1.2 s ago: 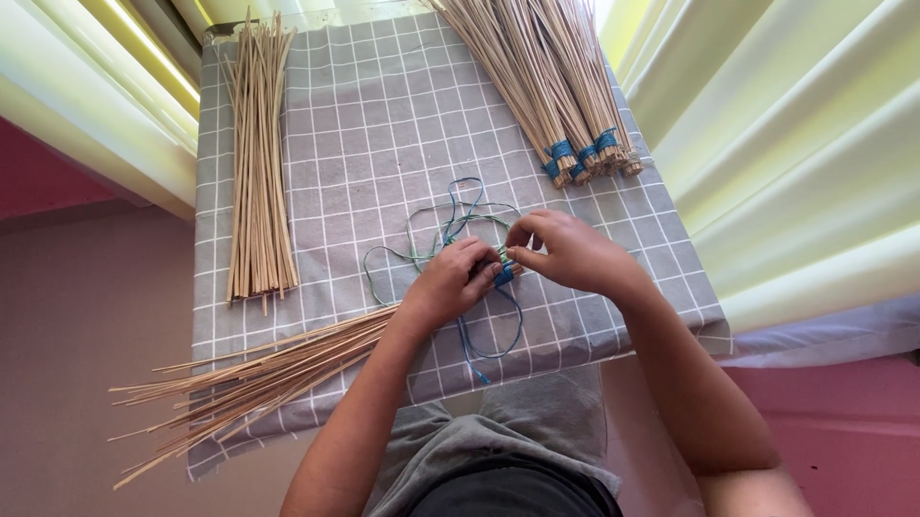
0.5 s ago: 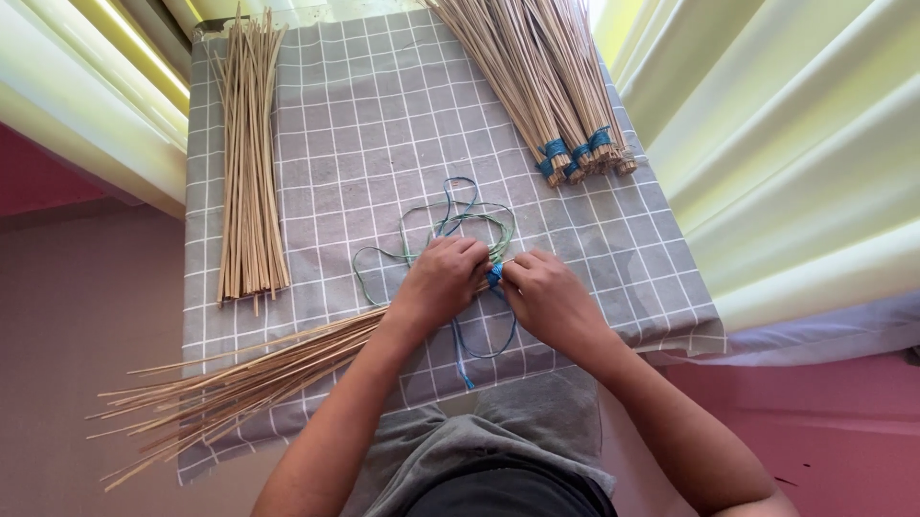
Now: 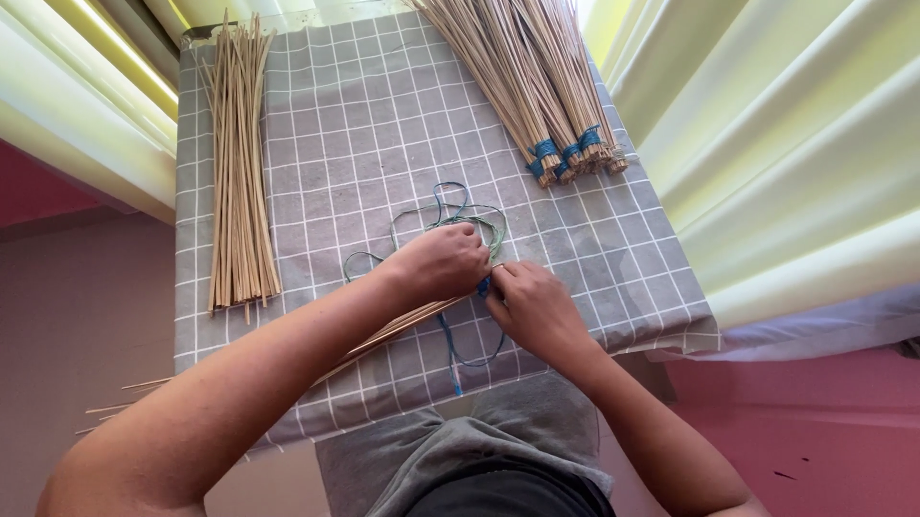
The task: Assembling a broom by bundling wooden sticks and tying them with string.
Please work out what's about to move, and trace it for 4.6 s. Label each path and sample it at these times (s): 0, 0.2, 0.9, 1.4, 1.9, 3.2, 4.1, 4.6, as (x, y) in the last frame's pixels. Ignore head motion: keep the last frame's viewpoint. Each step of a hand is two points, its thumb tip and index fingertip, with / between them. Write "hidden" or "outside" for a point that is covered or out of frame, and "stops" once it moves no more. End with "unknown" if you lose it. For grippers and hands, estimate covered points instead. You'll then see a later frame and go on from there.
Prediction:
stick bundle tied with blue string: (342, 353) (346, 352) (347, 348) (346, 348) (344, 345) (269, 316) (540, 44) (545, 52)
left hand: (476, 272)/(465, 268) (475, 279)/(460, 273) (472, 278)/(460, 271) (474, 277)/(461, 271) (457, 260)/(439, 255) (497, 376)/(502, 372) (441, 316)/(431, 320) (442, 233)/(450, 210)
right hand: (487, 289)/(499, 292) (489, 292)/(500, 296) (488, 293)/(498, 298) (487, 297)/(497, 298) (501, 295)/(511, 300) (535, 388)/(515, 412) (556, 92)/(581, 95) (548, 109)/(574, 102)

